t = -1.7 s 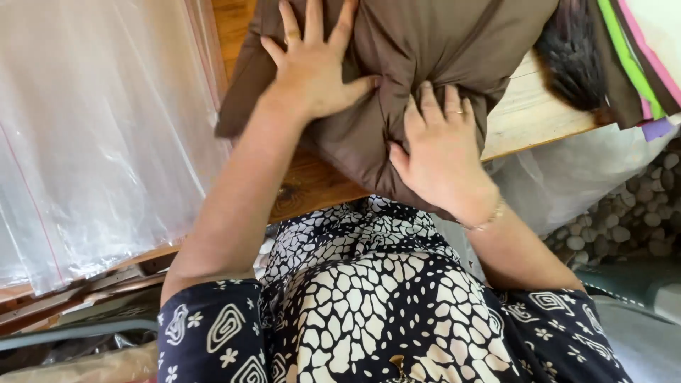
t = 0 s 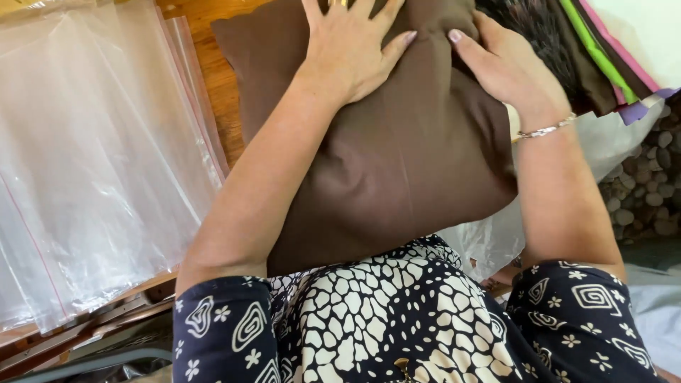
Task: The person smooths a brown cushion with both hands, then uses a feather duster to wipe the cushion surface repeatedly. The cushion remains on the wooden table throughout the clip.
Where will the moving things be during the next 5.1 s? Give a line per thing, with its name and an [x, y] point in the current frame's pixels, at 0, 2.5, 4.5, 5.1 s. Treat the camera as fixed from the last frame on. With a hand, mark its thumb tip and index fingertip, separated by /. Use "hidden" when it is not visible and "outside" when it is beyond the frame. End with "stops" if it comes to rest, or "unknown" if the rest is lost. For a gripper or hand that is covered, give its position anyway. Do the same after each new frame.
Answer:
brown cushion: [378, 117] [374, 100] [381, 96] [376, 99]
left hand: [413, 31]/outside [329, 75]/[330, 15] [338, 39]/outside [348, 57]/[308, 16]
right hand: [457, 31]/[458, 17] [379, 10]/outside unknown

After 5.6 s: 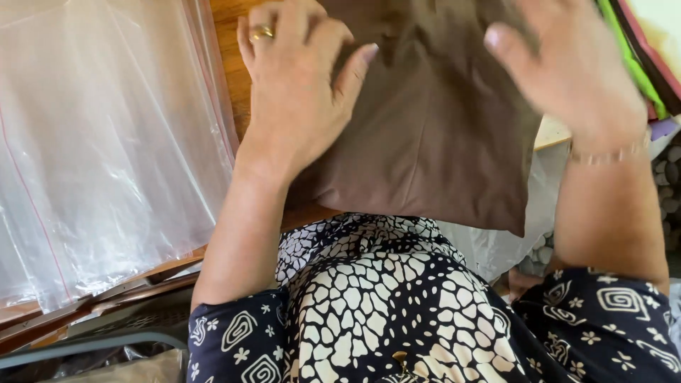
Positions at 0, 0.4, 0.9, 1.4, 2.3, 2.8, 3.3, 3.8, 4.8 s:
brown cushion: [420, 90] [416, 88] [390, 58] [385, 75] [381, 77] [380, 82] [386, 87] [404, 98] [394, 90]
left hand: [369, 56]/[344, 49] [415, 142]/[410, 105] [388, 100]/[369, 57] [376, 28]/outside [403, 39]/outside [386, 41]/[364, 32] [354, 28]/[324, 19] [341, 97]/[312, 88] [361, 38]/[331, 29]
right hand: [481, 74]/[500, 24] [451, 97]/[451, 75] [436, 49]/[457, 46] [412, 19]/outside outside [429, 17]/outside [446, 156]/[468, 99] [553, 62]/[562, 18] unknown

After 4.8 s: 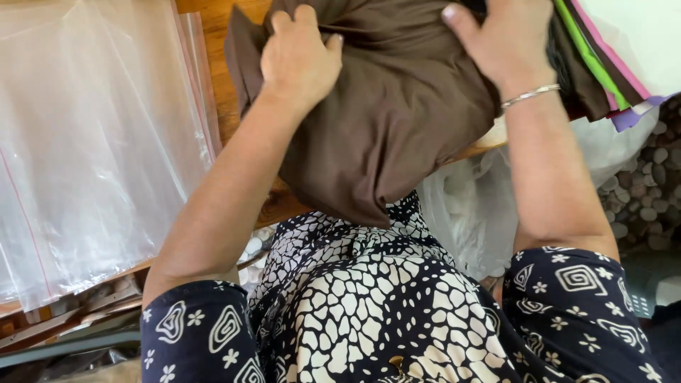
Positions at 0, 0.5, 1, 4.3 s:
brown cushion: [372, 85] [385, 84] [339, 113] [358, 115]
left hand: [338, 36]/[309, 28] [298, 38]/[284, 54] [368, 31]/outside [407, 41]/outside

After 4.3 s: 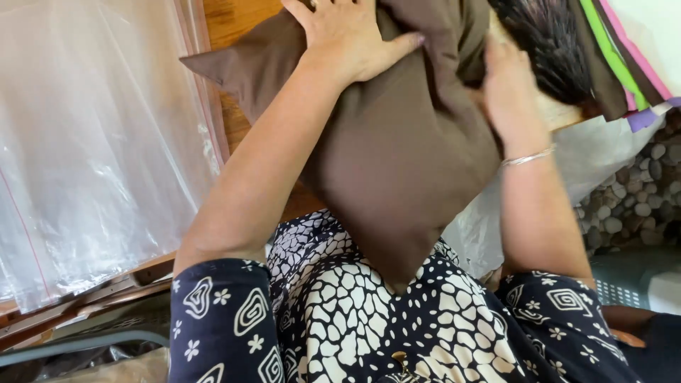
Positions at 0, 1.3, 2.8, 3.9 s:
left hand: [424, 37]/outside [391, 76]/outside [417, 75]/outside [366, 42]/[373, 22]
right hand: [480, 65]/[487, 32] [405, 32]/[408, 9] unknown

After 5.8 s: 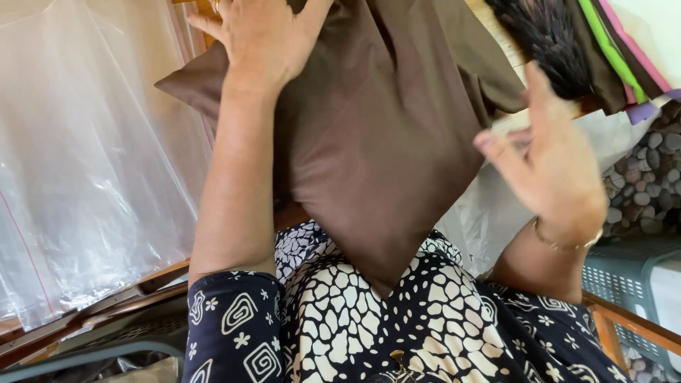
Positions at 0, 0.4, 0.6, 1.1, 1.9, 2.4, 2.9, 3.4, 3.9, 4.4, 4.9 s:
brown cushion: [362, 106] [386, 87] [400, 76] [372, 77] [365, 75] [370, 75] [378, 64] [369, 64] [371, 63] [375, 60] [376, 59]
dark feather duster: [545, 40] [545, 40] [545, 40] [545, 40] [545, 40] [545, 40] [497, 26] [443, 10] outside [547, 9] [551, 20]

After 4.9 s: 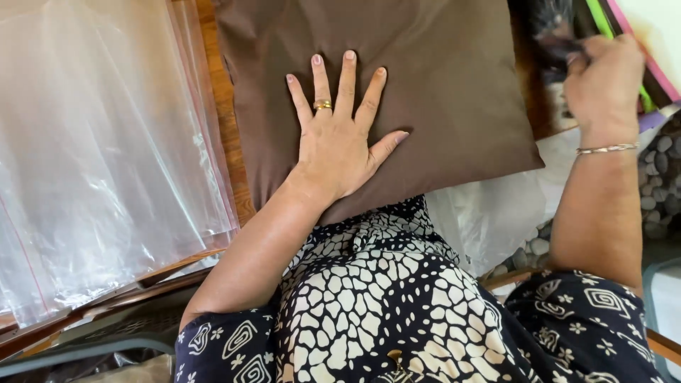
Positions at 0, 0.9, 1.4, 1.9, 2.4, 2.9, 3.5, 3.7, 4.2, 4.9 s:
brown cushion: [372, 69] [370, 89] [376, 85] [372, 83] [440, 75] [447, 102] [383, 68] [377, 67] [401, 93] [400, 74]
dark feather duster: [553, 32] [307, 66] [341, 125] [526, 65] [663, 62] [560, 61] [589, 56] [524, 43] [578, 58] [540, 19]
left hand: [406, 135]/[383, 69] [404, 141]/[373, 92] [408, 142]/[376, 79] [430, 170]/[392, 109] [403, 210]/[395, 103] [451, 63]/[454, 50] [246, 66]/[245, 82] [318, 77]/[226, 56] [292, 109]/[263, 82] [408, 120]/[392, 60]
right hand: [578, 56]/[584, 52] [388, 67]/[376, 64] [453, 139]/[432, 121] [515, 115]/[519, 103] [589, 88]/[616, 66] [554, 107]/[513, 63] [561, 82]/[570, 88] [500, 63]/[505, 54] [583, 84]/[615, 48] [560, 37]/[557, 35]

